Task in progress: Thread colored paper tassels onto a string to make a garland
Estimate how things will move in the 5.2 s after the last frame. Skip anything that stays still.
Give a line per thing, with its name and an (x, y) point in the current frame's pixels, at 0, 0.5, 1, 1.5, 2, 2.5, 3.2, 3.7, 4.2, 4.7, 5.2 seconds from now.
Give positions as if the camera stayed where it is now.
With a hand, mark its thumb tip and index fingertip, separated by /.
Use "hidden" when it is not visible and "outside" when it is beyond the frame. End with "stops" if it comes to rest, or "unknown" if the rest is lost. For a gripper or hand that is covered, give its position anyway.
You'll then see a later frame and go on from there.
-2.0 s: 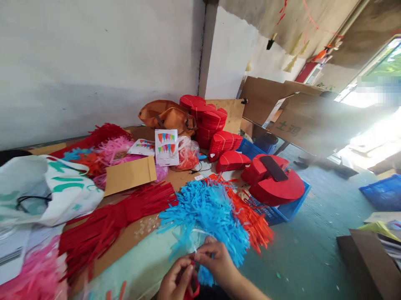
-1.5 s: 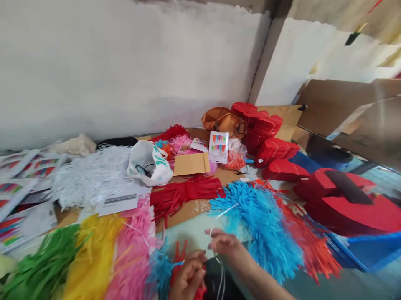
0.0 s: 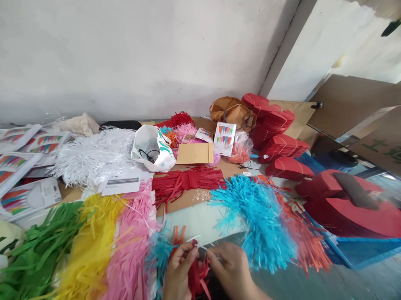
white string: (203, 248) (208, 243) (209, 240) (206, 243) (248, 231) (220, 246) stops
red paper tassel: (198, 275) (213, 260) (219, 260) (212, 258) (172, 282) (167, 247) stops
pink paper tassel: hidden hidden hidden hidden hidden (136, 205) (158, 192) (190, 222) (203, 217) (189, 213) (210, 216)
left hand: (197, 248)/(193, 246) (208, 240)/(204, 239) (215, 239)/(208, 240) (219, 248)/(214, 251) (168, 268)/(174, 270) (140, 211)/(148, 208) (156, 192)/(155, 198) (184, 214)/(186, 217) (193, 217)/(199, 205) (181, 221)/(190, 208) (197, 230)/(207, 223)
right hand: (209, 249)/(210, 265) (217, 238)/(219, 255) (216, 237)/(221, 254) (215, 249)/(214, 249) unknown

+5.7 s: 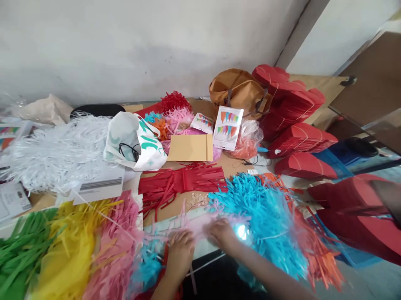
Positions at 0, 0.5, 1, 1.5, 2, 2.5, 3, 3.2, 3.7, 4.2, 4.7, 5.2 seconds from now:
left hand: (192, 244)/(198, 241) (191, 227)/(191, 231) (191, 227)/(191, 226) (200, 234)/(200, 230) (189, 236)/(193, 231) (171, 235)/(174, 228) (184, 233)/(190, 226) (186, 242)/(191, 228) (188, 238)/(190, 240) (189, 234)/(189, 241) (194, 237)/(196, 236) (192, 235)/(196, 234)
right hand: (208, 235)/(206, 236) (207, 219)/(209, 222) (208, 218)/(210, 220) (209, 229)/(209, 229) (210, 222)/(209, 222) (209, 218)/(210, 221) (211, 226)/(208, 226) (209, 230)/(206, 229) (209, 226)/(211, 228) (208, 225)/(213, 227) (206, 230)/(206, 230) (208, 226)/(207, 228)

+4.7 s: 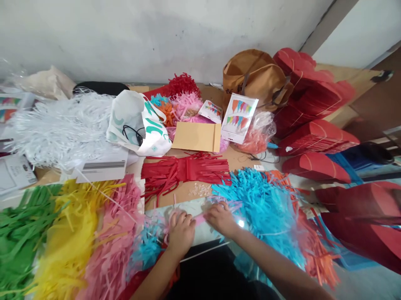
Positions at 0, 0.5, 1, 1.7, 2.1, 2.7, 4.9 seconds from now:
pink paper tassel: (200, 218) (201, 219) (201, 218) (200, 217) (199, 217) (201, 218) (162, 283)
left hand: (194, 225)/(196, 224) (192, 223)/(197, 222) (189, 223)/(190, 223) (191, 225)/(197, 223) (197, 220)/(199, 220) (187, 223)/(191, 225) (150, 257)/(158, 261)
right hand: (206, 219)/(206, 219) (208, 216)/(207, 218) (211, 213)/(214, 214) (209, 212)/(210, 213) (202, 215)/(203, 216) (212, 213)/(214, 215) (196, 213)/(195, 214)

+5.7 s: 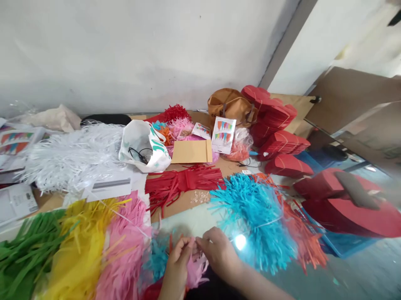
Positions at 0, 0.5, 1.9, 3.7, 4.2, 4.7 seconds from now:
white string: (260, 226) (215, 258) (241, 239) (254, 224) (258, 222) (240, 233)
pink paper tassel: (195, 268) (200, 289) (202, 269) hidden hidden (230, 264)
left hand: (195, 240)/(196, 246) (202, 257)/(202, 262) (212, 261)/(211, 261) unknown
right hand: (200, 243)/(197, 247) (212, 253)/(209, 255) (216, 257)/(217, 259) (262, 208)/(261, 210) (291, 196)/(292, 200) (265, 221)/(263, 223)

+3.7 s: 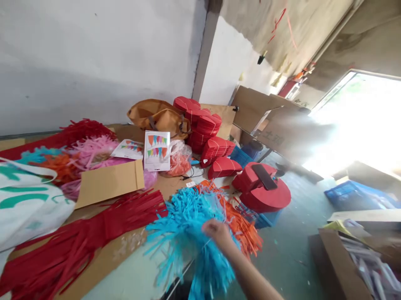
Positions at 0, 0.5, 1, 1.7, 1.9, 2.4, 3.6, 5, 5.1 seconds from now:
white string: (199, 253) (209, 241) (183, 276) outside outside outside outside stops
right hand: (202, 231)/(202, 233) (229, 201)/(230, 204) (200, 254)/(201, 254) outside outside outside unknown

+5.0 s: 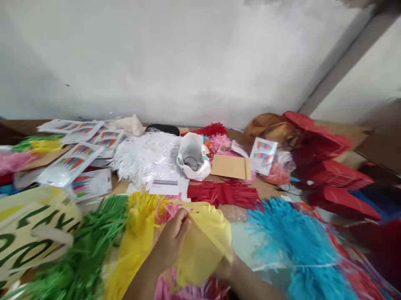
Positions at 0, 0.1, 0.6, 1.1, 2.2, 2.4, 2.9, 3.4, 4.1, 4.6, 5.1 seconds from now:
yellow fringed paper sheet: (202, 243) (213, 238) (254, 245) (242, 243) (239, 233) (239, 230) (240, 234) (239, 233) (243, 233) (241, 230) (239, 228)
left hand: (186, 218)/(187, 224) (207, 220)/(207, 226) (242, 229)/(241, 232) (237, 259)/(238, 252) (231, 233)/(228, 236) (235, 239)/(234, 228) (233, 231)/(232, 237) (231, 227)/(229, 233) (241, 236)/(240, 233) (235, 237)/(239, 231) (228, 233)/(233, 234)
right hand: (217, 222)/(192, 233) (238, 220)/(209, 226) (277, 233)/(274, 227) (257, 238)/(263, 240) (251, 232)/(251, 238) (251, 236)/(248, 237) (250, 231)/(250, 234) (249, 228)/(250, 233) (251, 244)/(248, 240) (250, 234)/(250, 237) (250, 232)/(250, 233)

